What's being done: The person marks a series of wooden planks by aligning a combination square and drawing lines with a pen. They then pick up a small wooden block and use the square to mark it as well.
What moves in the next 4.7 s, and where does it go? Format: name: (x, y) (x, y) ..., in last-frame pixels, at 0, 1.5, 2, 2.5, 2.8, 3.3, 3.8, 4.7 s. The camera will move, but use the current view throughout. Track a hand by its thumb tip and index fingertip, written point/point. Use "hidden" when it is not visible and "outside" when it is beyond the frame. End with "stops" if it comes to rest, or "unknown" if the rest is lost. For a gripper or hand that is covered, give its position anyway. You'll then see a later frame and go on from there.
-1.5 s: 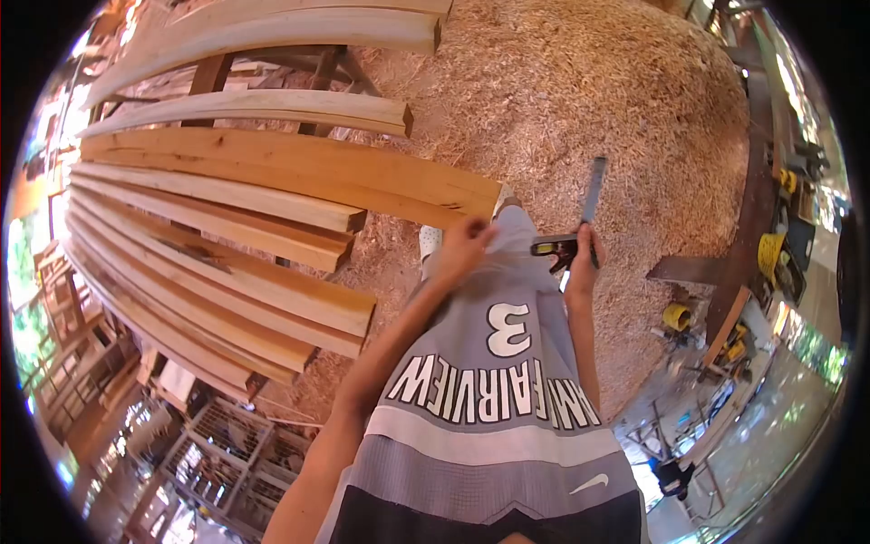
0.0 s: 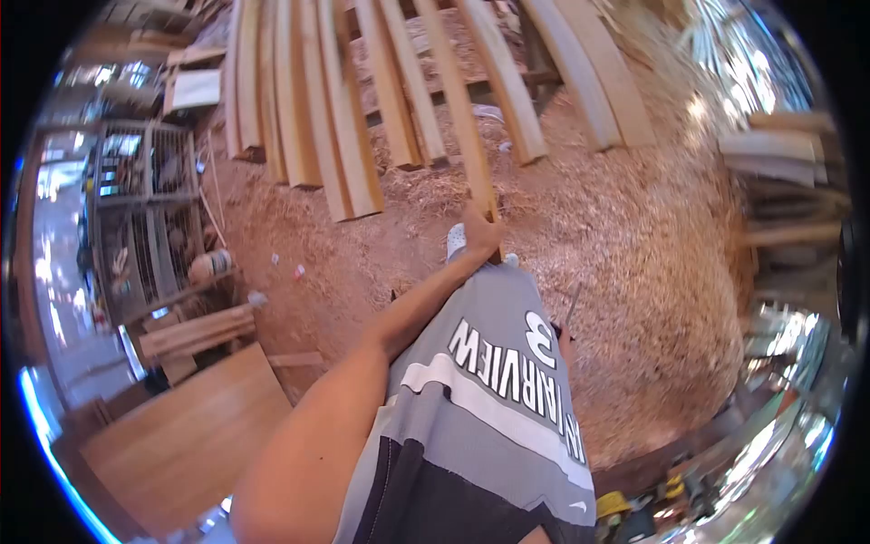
combination square: hidden (656, 247) (682, 202) (690, 184) (690, 161) (694, 135) (657, 110) (635, 92)
black-capped pen: hidden hidden (690, 209) (697, 186) (698, 161) (703, 134) (678, 110) (664, 92)
golden wooden plank with dark end: (453, 95) (424, 62) stops
long pale wooden plank: (568, 61) (568, 61) (560, 29) (551, 27) (554, 42) (559, 49) (549, 22) (549, 22)
left hand: (496, 217)/(480, 209) (580, 93)/(557, 80) (590, 112)/(568, 102) (584, 108)/(561, 105) (587, 128)/(565, 117) (600, 138)/(573, 124) (595, 151)/(575, 141) (629, 125)/(604, 90)

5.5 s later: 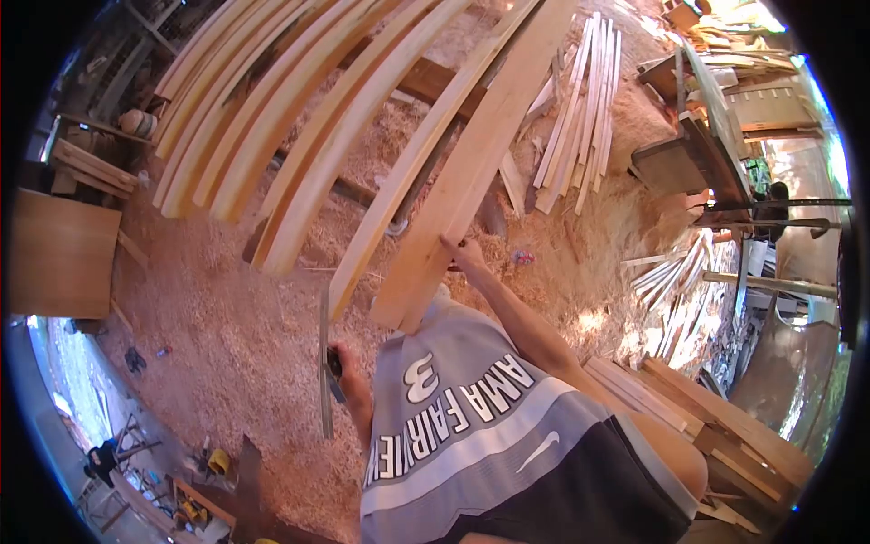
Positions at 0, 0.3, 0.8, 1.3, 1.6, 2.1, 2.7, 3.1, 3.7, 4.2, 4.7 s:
combination square: (328, 362) (326, 374) (351, 295) (334, 302) (333, 314) (332, 321) (332, 318) (334, 316) (341, 304) stops
black-capped pen: hidden hidden (361, 266) (321, 295) (306, 307) (303, 316) (303, 314) (303, 315) (258, 316) (303, 320) (303, 326)
wide tan wooden plank: (473, 170) (457, 152) (397, 245) stops
left hand: (336, 344)/(341, 347) (331, 355)/(334, 352) (383, 298)/(352, 307) (360, 287)/(350, 325) (338, 291)/(334, 332) (331, 306)/(342, 325) (331, 300)/(346, 325) (336, 299)/(349, 324) (332, 291)/(339, 325) (328, 294)/(339, 325) (334, 290)/(342, 326)
right hand: (440, 234)/(440, 241) (424, 230)/(430, 238) (379, 313)/(326, 302) (323, 302)/(302, 313) (323, 310)/(306, 323) (317, 323)/(302, 334) (319, 321)/(305, 331) (319, 321)/(304, 331) (264, 339)/(269, 334) (305, 325)/(309, 314) (304, 331)/(306, 319)

